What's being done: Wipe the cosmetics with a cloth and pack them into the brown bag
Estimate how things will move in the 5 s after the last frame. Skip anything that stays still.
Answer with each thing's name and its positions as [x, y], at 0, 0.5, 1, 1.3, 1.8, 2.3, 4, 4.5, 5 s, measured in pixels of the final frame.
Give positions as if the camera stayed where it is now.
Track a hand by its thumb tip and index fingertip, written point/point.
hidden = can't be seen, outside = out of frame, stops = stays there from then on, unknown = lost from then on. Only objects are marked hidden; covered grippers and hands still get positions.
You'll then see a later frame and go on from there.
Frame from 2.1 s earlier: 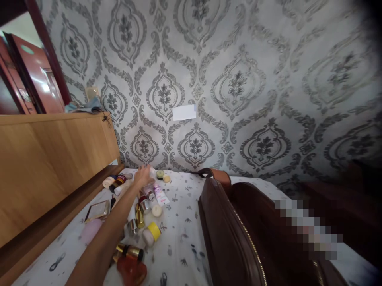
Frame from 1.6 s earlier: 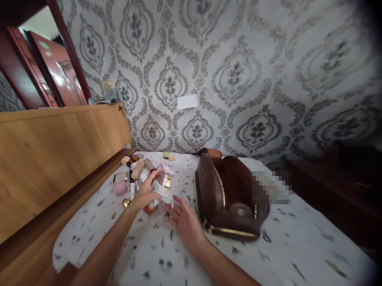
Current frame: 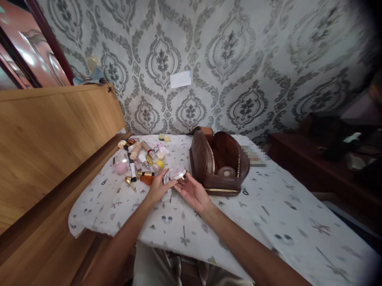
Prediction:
white wiping cloth: [169, 177] [167, 179] [169, 180] [164, 184] [170, 181] [168, 181] [163, 186] [170, 181] [176, 176]
round pink-lidded jar: [178, 175] [178, 173] [178, 173] [177, 178] [176, 181] [176, 180] [174, 185] [175, 178] [180, 181]
left hand: [174, 178]/[174, 169] [173, 178]/[170, 179] [172, 178]/[167, 186] [161, 174]/[163, 179] [176, 186]/[175, 171] [172, 181]/[172, 170] [162, 174]/[165, 174] unknown
right hand: [185, 173]/[182, 172] [183, 176]/[186, 174] [181, 176]/[183, 174] [176, 180]/[178, 171] [176, 180]/[175, 178] [175, 180]/[175, 175] [179, 177]/[170, 181] [182, 172]/[172, 177] [184, 175]/[180, 175]

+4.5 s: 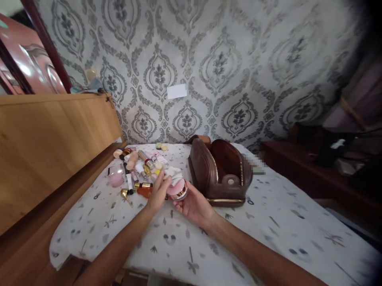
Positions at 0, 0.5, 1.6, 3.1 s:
white wiping cloth: [171, 192] [178, 186] [168, 182] [170, 184]
round pink-lidded jar: [177, 189] [183, 192] [184, 189] [184, 196]
right hand: [184, 182]/[173, 188] [186, 185]/[181, 186] [182, 195]/[183, 182] [187, 191]/[181, 181]

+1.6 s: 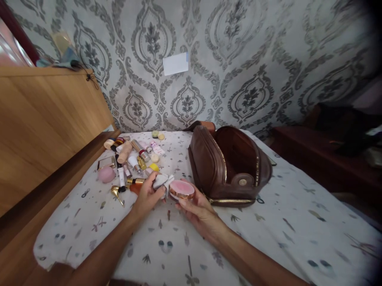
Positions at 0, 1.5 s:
round pink-lidded jar: [181, 191] [182, 199]
right hand: [180, 200]/[181, 181] [186, 194]/[178, 179]

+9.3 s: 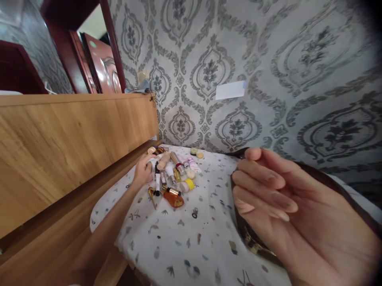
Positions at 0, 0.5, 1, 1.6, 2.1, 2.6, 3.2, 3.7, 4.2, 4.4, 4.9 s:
white wiping cloth: [152, 164] [147, 161] [143, 158] [196, 202] [197, 200] [210, 222] [191, 201] [190, 203] [193, 201] [193, 201] [200, 206]
square gold glitter bottle: hidden hidden [145, 163] [214, 216] [214, 220] [214, 225] [214, 220] [209, 213] [206, 216] [211, 217] [219, 211]
right hand: [257, 152]/[257, 157] [240, 156]/[237, 161] [199, 165]/[196, 169] [226, 203]/[212, 195] [226, 208]/[208, 202] [220, 208]/[208, 203] [226, 207]/[204, 205] [196, 216]/[201, 199] [204, 223]/[203, 201] [220, 211]/[206, 200] [233, 204]/[216, 196]

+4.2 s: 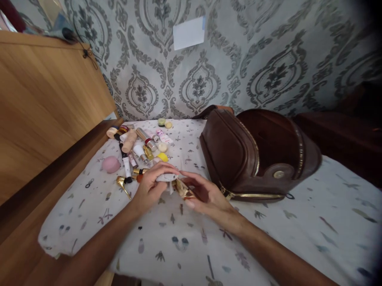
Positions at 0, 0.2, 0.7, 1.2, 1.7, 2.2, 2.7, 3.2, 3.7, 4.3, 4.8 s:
white wiping cloth: [168, 179] [168, 178] [177, 179] [172, 177] [172, 171] [173, 178] [177, 185] [182, 195] [172, 185] [173, 180] [176, 191]
square gold glitter bottle: [184, 189] [189, 189] [195, 177] [192, 178] [197, 173] [198, 174] [199, 177] [202, 176] [191, 190] [182, 201] [190, 192]
left hand: [166, 181]/[180, 176] [168, 175]/[176, 165] [187, 196]/[181, 163] [181, 182]/[179, 167] [171, 177]/[169, 161] [180, 180]/[173, 172] [184, 187]/[176, 182] [181, 196]/[184, 191] [174, 186]/[175, 180] [174, 181]/[178, 173] [174, 192]/[181, 184]
right hand: [184, 200]/[178, 174] [198, 180]/[181, 171] [207, 165]/[190, 163] [203, 166]/[188, 163] [209, 165]/[197, 162] [207, 170]/[200, 161] [199, 175]/[199, 165] [195, 182]/[198, 161] [183, 210]/[189, 162] [179, 222]/[183, 165] [180, 206]/[194, 161]

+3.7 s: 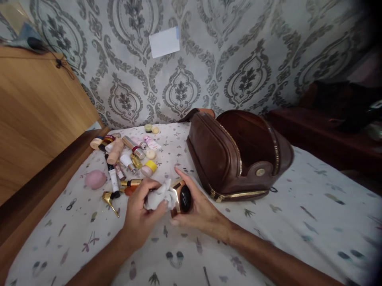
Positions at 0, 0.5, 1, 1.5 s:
white wiping cloth: [160, 196] [161, 189] [164, 202] [155, 191]
square gold glitter bottle: [180, 199] [172, 211] [180, 200] [193, 185]
left hand: [162, 197]/[162, 191] [162, 191]/[166, 182] [163, 203]/[169, 194] [154, 187]/[153, 173]
right hand: [173, 223]/[176, 168] [171, 236]/[171, 173] [171, 217]/[181, 166] [203, 168]/[184, 170]

